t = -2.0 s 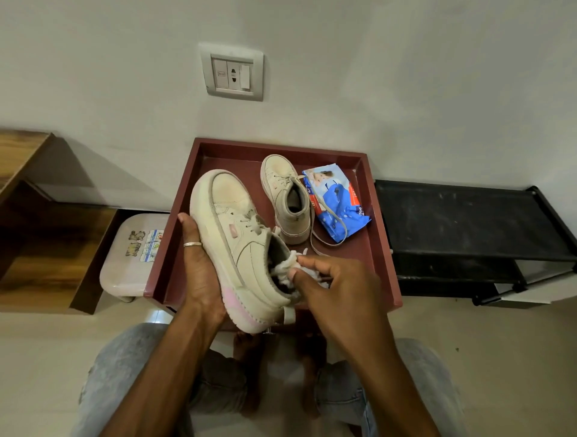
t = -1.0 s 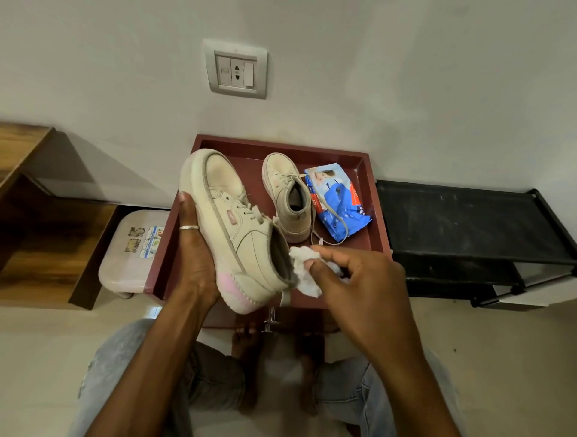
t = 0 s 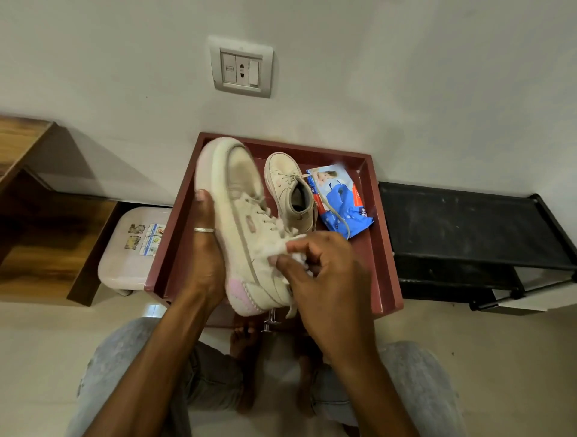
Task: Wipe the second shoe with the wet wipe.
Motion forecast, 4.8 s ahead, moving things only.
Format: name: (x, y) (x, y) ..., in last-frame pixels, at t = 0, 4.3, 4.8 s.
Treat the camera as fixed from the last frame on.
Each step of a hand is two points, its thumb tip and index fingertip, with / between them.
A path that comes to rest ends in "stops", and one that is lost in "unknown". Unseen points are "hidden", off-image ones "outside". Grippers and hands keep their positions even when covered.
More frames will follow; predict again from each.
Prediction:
white wet wipe: (285, 251) (253, 189) (265, 174)
right hand: (275, 255)/(285, 245) (263, 208)/(254, 202) (288, 200)/(272, 191)

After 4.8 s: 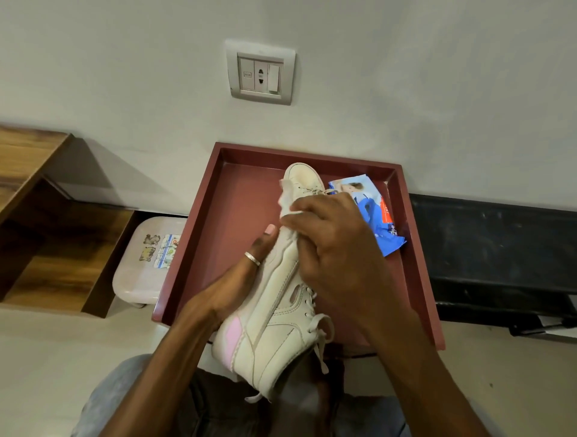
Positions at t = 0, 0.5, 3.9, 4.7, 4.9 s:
cream sneaker with pink heel: hidden (275, 275) hidden (248, 248) (252, 251)
white wet wipe: (287, 196) (325, 254) (274, 289) (304, 272) (304, 289)
right hand: (312, 228)/(293, 216) (323, 234)/(307, 225) (277, 269)/(277, 265) (299, 220)/(296, 237) (280, 265)/(304, 280)

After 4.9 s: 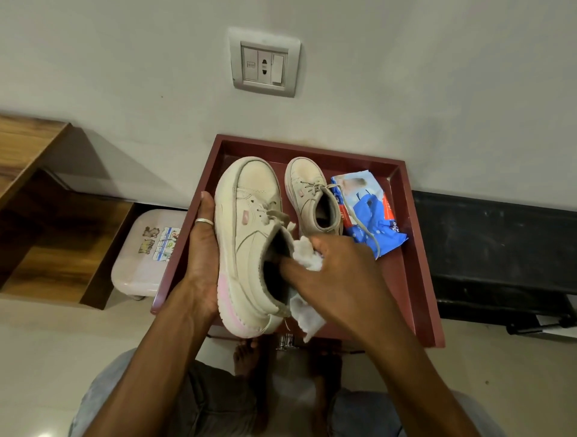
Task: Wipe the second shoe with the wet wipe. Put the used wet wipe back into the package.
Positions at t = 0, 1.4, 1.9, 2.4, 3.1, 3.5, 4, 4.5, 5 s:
cream sneaker with pink heel: (252, 245) (258, 202) (255, 217) stops
white wet wipe: (307, 284) (372, 203) (384, 202) (371, 197) (374, 207) (382, 204) (370, 208) (368, 210) (363, 207)
blue wet wipe package: (369, 213) (369, 213) (369, 213) (364, 206) (374, 206) (381, 209) (372, 210) (371, 210) (364, 210)
left hand: (211, 190)/(269, 203) (281, 216)/(267, 201) (334, 243)/(326, 220) (337, 247)/(326, 224) (363, 268)/(368, 245) (359, 251)/(363, 240) (358, 254)/(361, 243) (359, 250)/(365, 238) (355, 253)/(360, 249)
right hand: (282, 259)/(306, 274) (385, 164)/(378, 191) (398, 206)/(390, 191) (370, 212)/(369, 201) (371, 213)/(374, 200) (389, 202)/(397, 217) (375, 205)/(374, 205) (360, 214)/(374, 205) (367, 199)/(358, 204)

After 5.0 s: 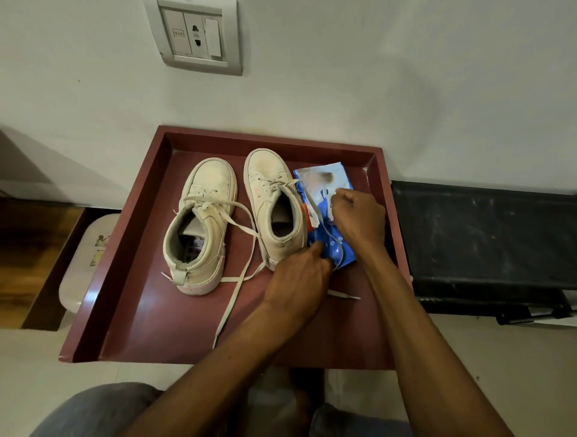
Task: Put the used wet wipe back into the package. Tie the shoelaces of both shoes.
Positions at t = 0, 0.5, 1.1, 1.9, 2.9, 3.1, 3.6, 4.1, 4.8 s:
cream sneaker with pink heel: (201, 226) (201, 226) (201, 226) (201, 226) (201, 226) (201, 226) (201, 226) (199, 223) (206, 258)
blue wet wipe package: (325, 214) (323, 214) (324, 215) (323, 214) (327, 215) (327, 215) (324, 222) (296, 218) (296, 218)
left hand: (324, 261)/(331, 255) (324, 259)/(330, 253) (322, 263)/(328, 259) (323, 261)/(327, 260) (321, 260)/(328, 258) (320, 263)/(328, 261) (300, 265)/(312, 253) (168, 242)/(164, 220) (193, 259)/(184, 248)
right hand: (336, 196)/(328, 201) (324, 211)/(331, 199) (328, 210)/(325, 189) (329, 208)/(329, 197) (337, 230)/(323, 206) (338, 233)/(324, 205) (339, 193)/(327, 183) (200, 238)/(210, 233) (196, 267)/(215, 255)

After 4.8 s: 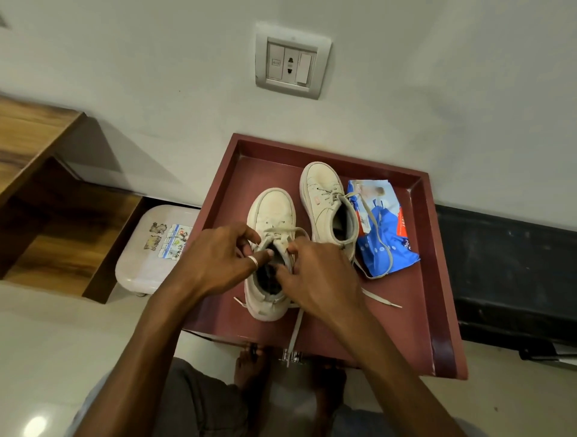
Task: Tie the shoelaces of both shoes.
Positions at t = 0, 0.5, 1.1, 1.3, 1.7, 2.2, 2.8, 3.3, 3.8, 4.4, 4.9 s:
left hand: (269, 250)/(260, 240) (275, 220)/(273, 229) (270, 198)/(271, 190) (270, 203)/(279, 188) (253, 189)/(261, 173) (255, 153)/(255, 137) (286, 182)/(303, 166) (299, 191)/(290, 165) (289, 189)/(289, 182) (285, 184)/(286, 184) (282, 177)/(285, 181)
right hand: (276, 257)/(288, 249) (278, 221)/(281, 237) (292, 200)/(294, 194) (282, 206)/(295, 170) (314, 192)/(308, 178) (311, 167)/(316, 154) (307, 168)/(287, 178) (316, 165)/(296, 178) (312, 172)/(334, 164) (290, 207)/(281, 213) (270, 206)/(287, 185)

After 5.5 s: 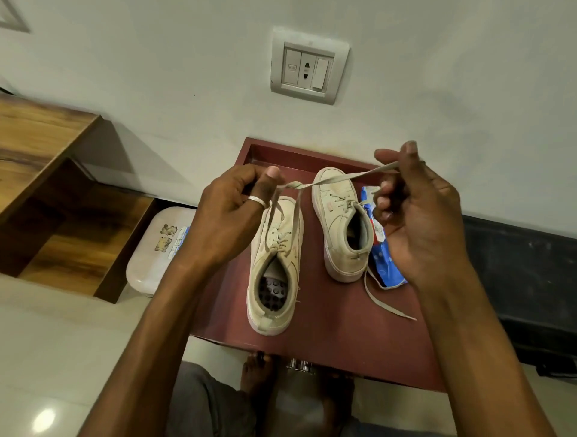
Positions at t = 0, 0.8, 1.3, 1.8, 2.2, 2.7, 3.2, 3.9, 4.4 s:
left hand: (274, 168)/(286, 179) (242, 223)/(258, 203) (255, 248)/(268, 231) (256, 223)/(264, 226) (240, 237)/(244, 243) (238, 245)/(242, 249) (270, 232)/(266, 245) (275, 224)/(282, 214) (280, 211)/(280, 209)
right hand: (408, 147)/(375, 159) (398, 189)/(397, 212) (295, 234)/(294, 240) (297, 229)/(290, 221) (304, 245)/(312, 257) (304, 251)/(311, 261) (289, 245)/(296, 263) (294, 225)/(287, 222) (301, 212)/(297, 225)

